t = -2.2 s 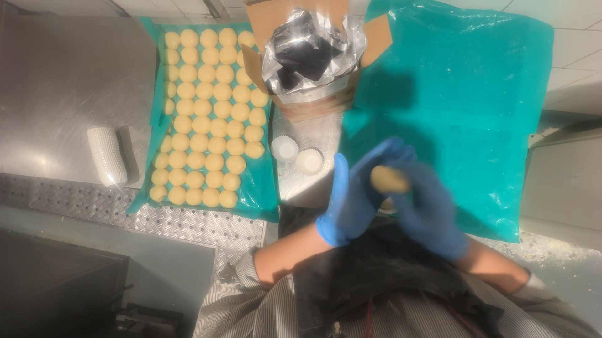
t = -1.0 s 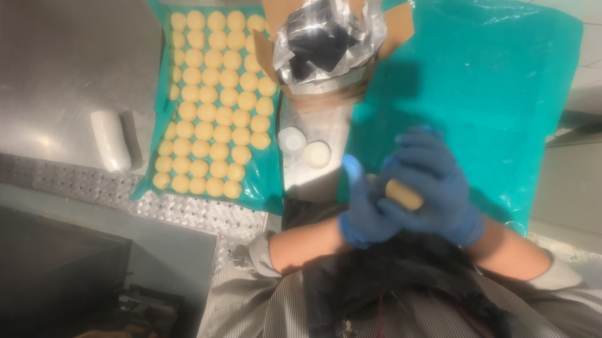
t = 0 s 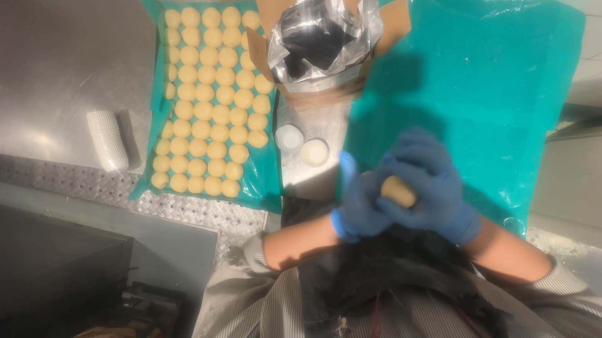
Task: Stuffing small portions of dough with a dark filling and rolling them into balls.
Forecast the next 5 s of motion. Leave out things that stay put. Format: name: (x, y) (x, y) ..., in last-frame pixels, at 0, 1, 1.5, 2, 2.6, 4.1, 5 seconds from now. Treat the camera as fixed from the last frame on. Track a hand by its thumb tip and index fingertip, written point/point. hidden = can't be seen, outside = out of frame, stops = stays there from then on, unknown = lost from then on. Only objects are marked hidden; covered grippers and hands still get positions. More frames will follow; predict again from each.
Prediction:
rolled yellow dough ball: (398, 192) (377, 190) (399, 173) (432, 178) hidden (428, 190) (412, 197)
white paper cup liner: (289, 137) (289, 137) (289, 137) (299, 146) (472, 146) (429, 192) (413, 202)
left hand: (377, 158)/(412, 135) (319, 130)/(394, 112) (335, 129)/(339, 120) (279, 135)/(282, 142) (418, 138)/(429, 119) (399, 200)/(395, 193) (314, 169)/(316, 170)
right hand: (372, 202)/(380, 172) (357, 213)/(358, 186) (386, 174)/(384, 159) (430, 157)/(418, 156) (430, 148)/(437, 133) (428, 185)/(433, 177) (385, 171)/(382, 161)

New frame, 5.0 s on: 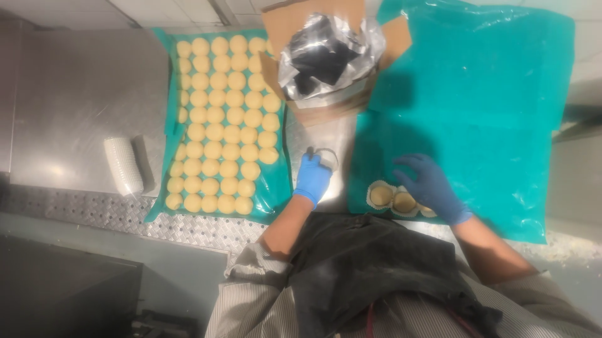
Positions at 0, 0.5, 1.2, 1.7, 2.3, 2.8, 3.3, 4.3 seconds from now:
yellow dough portion: (244, 206) (244, 206) (228, 203) (249, 204) (375, 149) (403, 167) (414, 165) (418, 171)
short stack of white paper liners: (325, 160) (335, 150) (322, 161) stops
left hand: (323, 172)/(324, 174) (339, 167)/(340, 166) (259, 202)/(243, 196) (260, 211)/(252, 204) (378, 162)/(371, 138) (391, 172)/(392, 156) (400, 165)/(399, 158) (404, 175)/(400, 165)
right hand: (396, 171)/(392, 161) (346, 153)/(349, 142) (341, 142)/(350, 130) (363, 156)/(363, 147) (388, 147)/(387, 137) (403, 167)/(408, 160) (404, 170)/(409, 157) (412, 173)/(410, 163)

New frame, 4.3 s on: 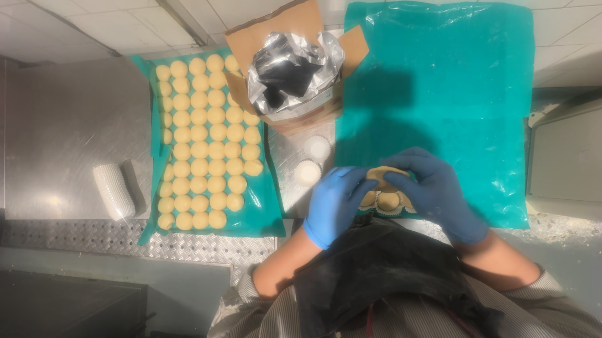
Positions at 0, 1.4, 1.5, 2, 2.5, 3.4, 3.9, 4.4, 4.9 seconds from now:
yellow dough portion: (385, 176) (378, 180) (380, 181) (379, 183) (379, 181) (377, 179) (372, 179) (353, 176) (312, 174)
left hand: (377, 179)/(372, 170) (367, 179)/(366, 170) (369, 178)/(369, 169) (370, 177)/(369, 171) (370, 176)/(370, 170) (371, 178)/(367, 174) (369, 181)/(367, 174) (353, 180)/(341, 162) (320, 183)/(307, 165)
right hand: (385, 177)/(382, 167) (380, 178)/(382, 168) (376, 187)/(378, 168) (374, 192)/(374, 168) (374, 187)/(376, 181) (372, 184)/(373, 178) (368, 182)/(370, 181) (354, 175)/(356, 177) (329, 165)/(328, 170)

